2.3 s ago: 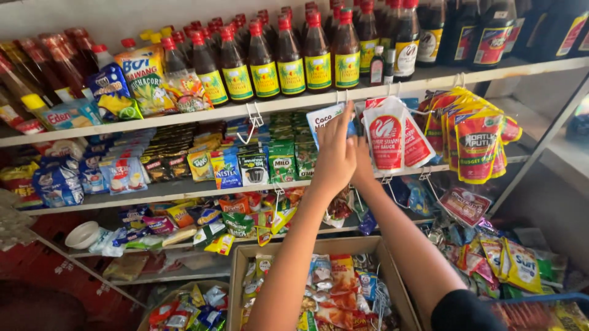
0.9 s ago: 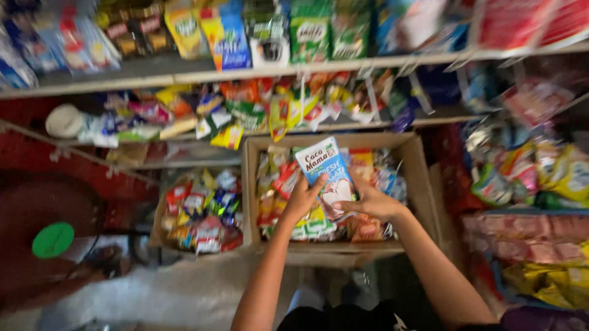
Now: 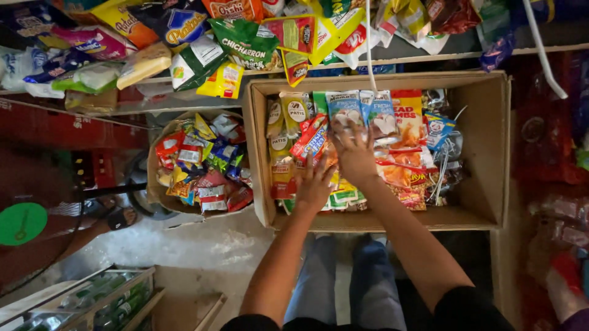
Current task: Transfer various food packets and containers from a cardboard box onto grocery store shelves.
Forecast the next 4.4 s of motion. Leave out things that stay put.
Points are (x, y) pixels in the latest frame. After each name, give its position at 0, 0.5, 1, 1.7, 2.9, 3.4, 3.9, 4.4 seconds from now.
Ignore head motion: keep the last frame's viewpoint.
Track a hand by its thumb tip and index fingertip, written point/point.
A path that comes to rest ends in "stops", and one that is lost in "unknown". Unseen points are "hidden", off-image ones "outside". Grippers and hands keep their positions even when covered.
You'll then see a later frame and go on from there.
blue and white Coco Mama pouch: (345, 112) (352, 109) (355, 110) (358, 112) (358, 112) (358, 112) (358, 112) (364, 114)
blue and white Coco Mama pouch: hidden hidden hidden hidden (464, 186) (373, 179) (347, 129) (327, 114)
red Crispy Fry packet: (311, 141) (308, 142) (297, 154) stops
left hand: (335, 187)/(335, 165) (311, 181)/(310, 164) (450, 159)/(469, 114) unknown
right hand: (339, 159)/(331, 133) (361, 159)/(351, 132) (508, 170)/(508, 129) outside (457, 255)/(502, 159) (370, 187)/(379, 164) (367, 136)/(373, 112) (369, 139)/(367, 126)

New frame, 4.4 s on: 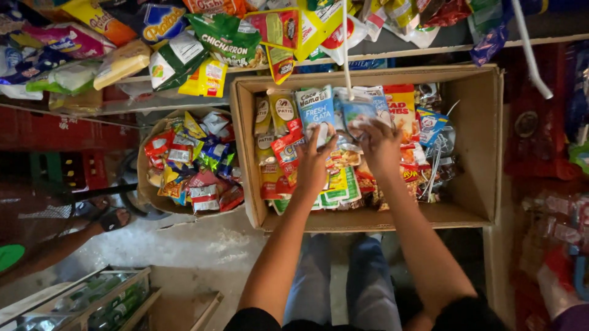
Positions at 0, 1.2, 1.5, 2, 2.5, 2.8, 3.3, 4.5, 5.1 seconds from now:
blue and white Coco Mama pouch: (357, 112) hidden hidden hidden hidden hidden hidden (341, 156) (341, 156)
blue and white Coco Mama pouch: (317, 115) outside stops
blue and white Coco Mama pouch: hidden hidden hidden hidden hidden hidden (356, 205) (364, 161) (364, 161)

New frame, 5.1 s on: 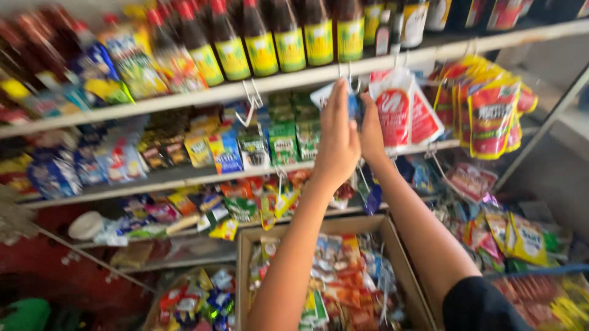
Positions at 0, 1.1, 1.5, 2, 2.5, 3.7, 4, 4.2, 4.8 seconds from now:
blue and white Coco Mama pouch: (332, 105) (345, 114) (317, 186) (309, 253) (305, 228) hidden hidden hidden hidden
white wire display hook: (251, 104) (251, 104) (251, 104) (251, 104) (251, 104) (251, 104) (248, 94) (241, 88) (191, 87)
white wire display hook: (344, 71) (344, 71) (344, 71) hidden hidden (345, 65) (289, 77) (267, 81) (234, 84)
left hand: (352, 121)/(344, 82) (355, 129)/(311, 99) (324, 203)/(314, 189) (315, 262)/(303, 254) (308, 262)/(305, 239) (256, 117)/(226, 102) (240, 106)/(248, 106) (232, 100)/(240, 97) (197, 101)/(205, 101)
right hand: (349, 118)/(363, 94) (373, 102)/(371, 102) (322, 220)/(332, 169) (313, 272)/(320, 246) (314, 261)/(309, 245) (351, 69)/(348, 82) (303, 77)/(306, 94) (279, 84)/(285, 99) (225, 103)/(231, 112)

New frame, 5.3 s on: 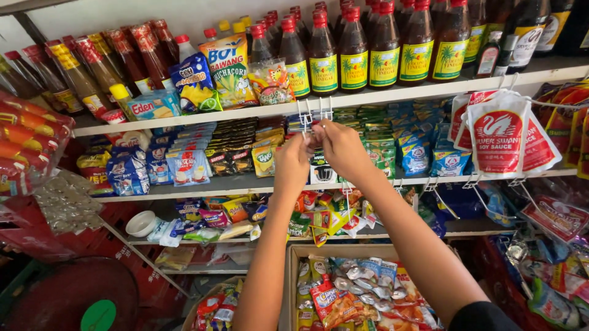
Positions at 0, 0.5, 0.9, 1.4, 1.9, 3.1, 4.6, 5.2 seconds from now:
red and white soy sauce pouch: (498, 134) (498, 134) (498, 134) (516, 141) (576, 149) (362, 282) hidden hidden
red and white soy sauce pouch: hidden hidden hidden hidden (525, 111) hidden (489, 138) (500, 133)
wire hook with soy sauce pouches: (507, 83) (507, 83) (507, 83) (507, 83) (507, 83) (507, 83) (507, 83) (528, 88)
left hand: (305, 139)/(310, 138) (324, 162)/(305, 141) (442, 184)/(431, 168) (531, 172)/(508, 165) outside/(563, 147) (364, 305)/(351, 290) (493, 164)/(441, 149) (522, 138)/(473, 138)
right hand: (318, 127)/(321, 131) (344, 153)/(342, 128) (528, 159)/(536, 145) (548, 169)/(547, 170) outside (367, 303)/(370, 285) (546, 123)/(548, 113) (573, 102)/(560, 102)

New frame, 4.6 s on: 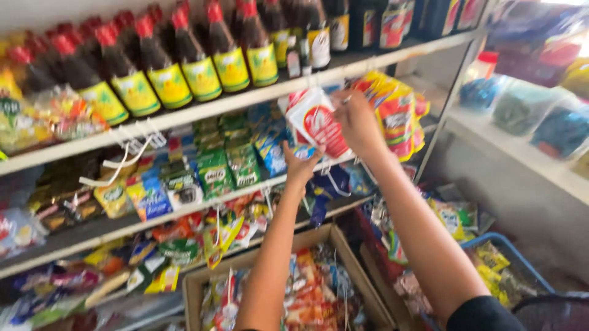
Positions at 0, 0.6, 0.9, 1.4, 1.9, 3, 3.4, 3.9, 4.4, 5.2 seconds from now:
red and white soy sauce pouch: hidden hidden hidden hidden hidden hidden hidden hidden (202, 295) (222, 281)
red and white soy sauce pouch: (318, 122) (322, 117) (310, 115) (242, 145) (219, 162) (220, 154) (219, 165) (185, 203) (238, 305) (240, 267)
wire hook with soy sauce pouches: (312, 82) (319, 73) (301, 68) (214, 98) (195, 116) stops
left hand: (324, 148)/(284, 141) (335, 121)/(306, 125) (323, 118)/(294, 124) (244, 144)/(216, 151) (217, 163)/(196, 170) (227, 173)/(213, 174) (227, 194)/(208, 193) (176, 238)/(151, 220) (233, 320)/(226, 313) (224, 300)/(218, 290)
right hand: (341, 105)/(339, 96) (348, 84)/(340, 85) (334, 88)/(326, 86) (241, 113)/(236, 113) (193, 135)/(201, 135) (236, 172)/(241, 156) (240, 189)/(236, 187) (198, 237)/(196, 220) outside/(242, 301) (240, 281)/(243, 260)

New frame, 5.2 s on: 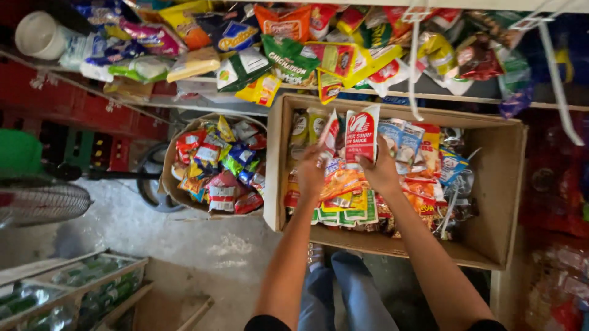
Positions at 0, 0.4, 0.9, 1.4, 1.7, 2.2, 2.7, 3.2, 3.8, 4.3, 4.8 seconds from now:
red and white soy sauce pouch: (329, 136) (303, 121) (306, 133) stops
red and white soy sauce pouch: (362, 134) (335, 123) (341, 131) (341, 131) (341, 131) (341, 131) (341, 131) (341, 131) (341, 131) hidden hidden
red and white soy sauce pouch: outside outside outside outside outside hidden outside (346, 198) (332, 157) hidden hidden
left hand: (324, 159)/(322, 145) (311, 163)/(298, 138) (353, 157)/(356, 122) outside (538, 78)/(538, 2) outside (580, 219)/(545, 132) (347, 201)/(349, 198) (331, 170)/(322, 156) (395, 148)/(401, 124) (569, 95)/outside
right hand: (359, 156)/(375, 132) (330, 162)/(334, 133) (358, 158)/(355, 134) outside outside outside outside (350, 212)/(347, 196) (329, 174)/(335, 155) (412, 156)/(410, 133) (586, 6)/outside

